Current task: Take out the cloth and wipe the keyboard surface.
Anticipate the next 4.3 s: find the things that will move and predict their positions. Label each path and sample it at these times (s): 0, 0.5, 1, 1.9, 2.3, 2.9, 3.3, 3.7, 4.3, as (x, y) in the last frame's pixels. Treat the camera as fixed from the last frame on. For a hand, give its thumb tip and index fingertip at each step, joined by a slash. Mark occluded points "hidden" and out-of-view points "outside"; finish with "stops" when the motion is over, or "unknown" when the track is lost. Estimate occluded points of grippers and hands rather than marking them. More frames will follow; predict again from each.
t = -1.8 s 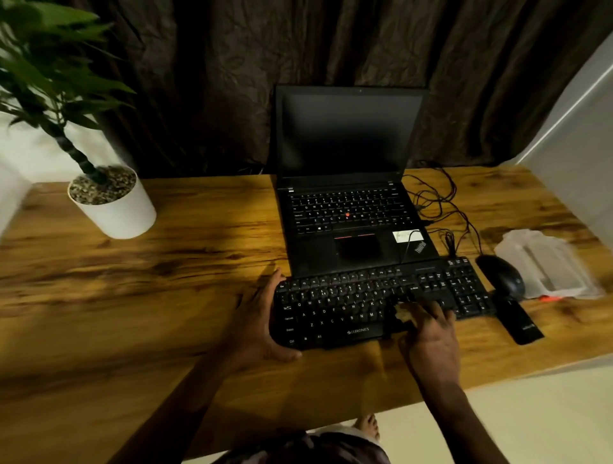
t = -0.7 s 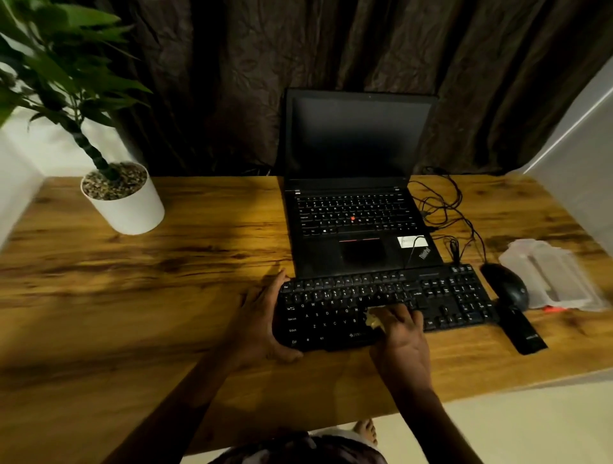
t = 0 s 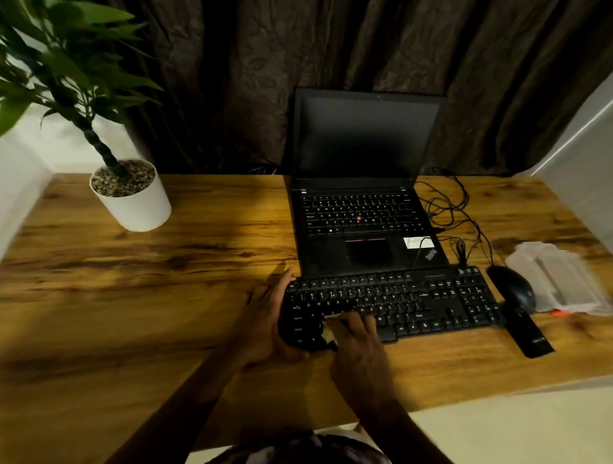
yellow cleaning cloth: (329, 331) (304, 337) (316, 341) (358, 339) (388, 334) (427, 328) (435, 329) (458, 326) (473, 325)
left hand: (315, 354)/(289, 266) (311, 337)/(289, 267) (310, 338)/(289, 268) (311, 357)/(287, 266) stops
right hand: (344, 357)/(326, 330) (321, 352)/(299, 335) (332, 364)/(312, 343) (370, 364)/(354, 337) (391, 366)/(385, 333) (427, 355)/(426, 325) (439, 354)/(437, 324) (458, 346)/(462, 323) (477, 343)/(475, 322)

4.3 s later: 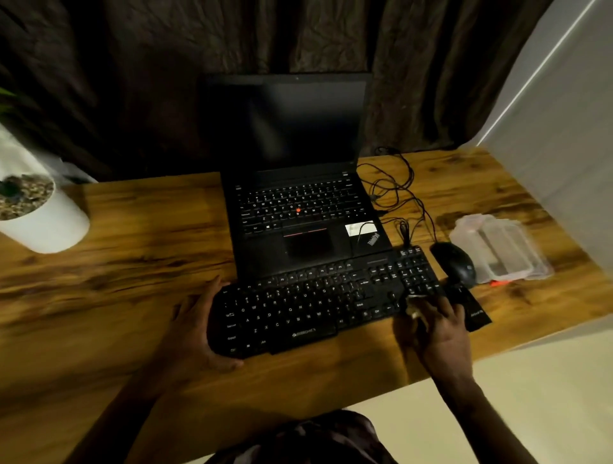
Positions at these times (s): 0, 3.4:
left hand: (240, 368)/(220, 275) (244, 365)/(228, 284)

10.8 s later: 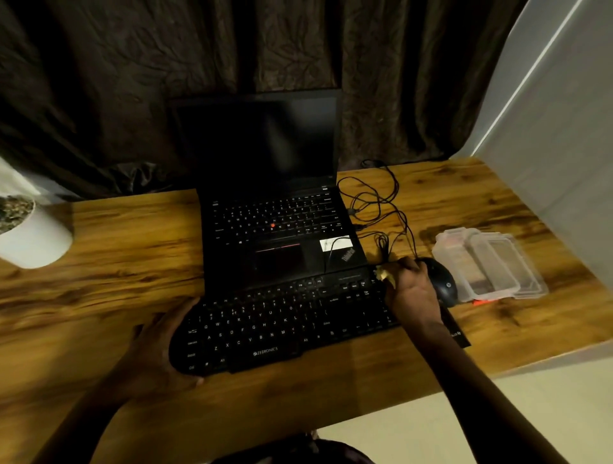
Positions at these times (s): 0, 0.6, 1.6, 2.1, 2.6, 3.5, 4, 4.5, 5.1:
yellow cleaning cloth: (384, 275) (381, 281) (390, 288) (388, 285) (386, 283) (319, 292) (201, 316) (228, 304) (206, 307)
left hand: (202, 383)/(195, 299) (202, 383)/(196, 299) (202, 380)/(194, 298) (200, 384)/(196, 298) (200, 386)/(195, 299) (199, 382)/(184, 293) (201, 353)/(181, 290) (198, 382)/(176, 291) (201, 361)/(179, 290)
right hand: (390, 286)/(385, 265) (387, 289)/(380, 270) (394, 277)/(405, 270) unknown

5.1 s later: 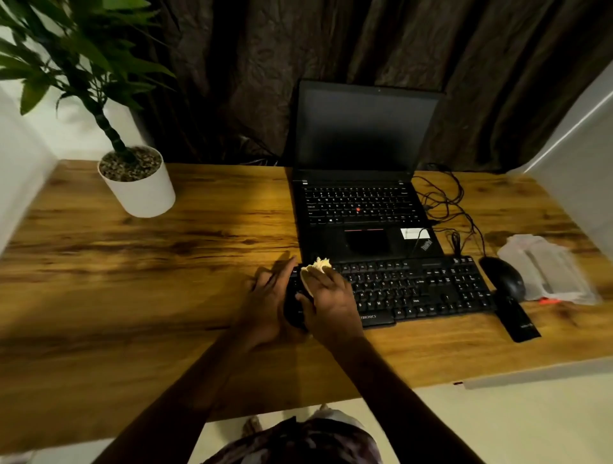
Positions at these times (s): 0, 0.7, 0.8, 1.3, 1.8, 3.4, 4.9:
yellow cleaning cloth: (315, 271) (341, 278) (360, 277) (375, 278) (399, 274) (324, 297) (489, 288)
left hand: (310, 318)/(292, 253) (313, 338)/(293, 253) (314, 337)/(293, 253) (313, 338)/(295, 254) (316, 337)/(294, 254) (313, 332)/(294, 255) (327, 331)/(309, 260)
right hand: (302, 296)/(307, 279) (350, 312)/(333, 283) (371, 317)/(353, 279) (381, 298)/(377, 280) (404, 300)/(402, 279) (331, 336)/(315, 308) (494, 304)/(489, 276)

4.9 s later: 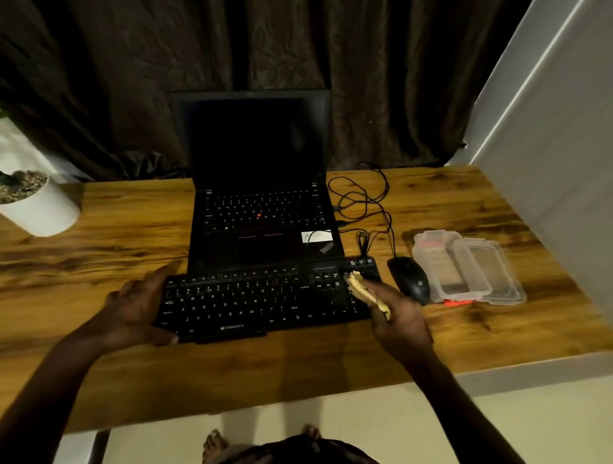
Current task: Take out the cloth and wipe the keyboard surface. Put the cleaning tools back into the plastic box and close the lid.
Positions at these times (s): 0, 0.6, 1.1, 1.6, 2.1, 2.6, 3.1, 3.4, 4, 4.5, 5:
yellow cleaning cloth: (365, 292) (306, 293) (303, 298) (359, 306) (439, 270) (458, 251) (458, 259) (468, 254) (468, 270) stops
black rectangular cleaning tool: (409, 328) (409, 328) (409, 328) (409, 328) (409, 328) (409, 328) (409, 328) (409, 328) (402, 308) (448, 256) (444, 264)
left hand: (179, 343)/(175, 271) (300, 280)/(314, 284) (289, 280)/(308, 287) (360, 311)/(358, 297) (419, 285)/(410, 261) (430, 289)/(443, 249) (412, 284)/(443, 253) (400, 266)/(425, 248) (380, 280)/(399, 271) (417, 289)/(433, 257) (414, 291)/(435, 256)
right hand: (371, 309)/(364, 279) (299, 324)/(309, 263) (326, 303)/(318, 290) (351, 303)/(357, 253) (426, 282)/(418, 259) (446, 272)/(444, 259) (446, 289)/(437, 284) (462, 264)/(451, 249) (388, 322)/(408, 284) (436, 262)/(452, 247) (442, 258)/(447, 254)

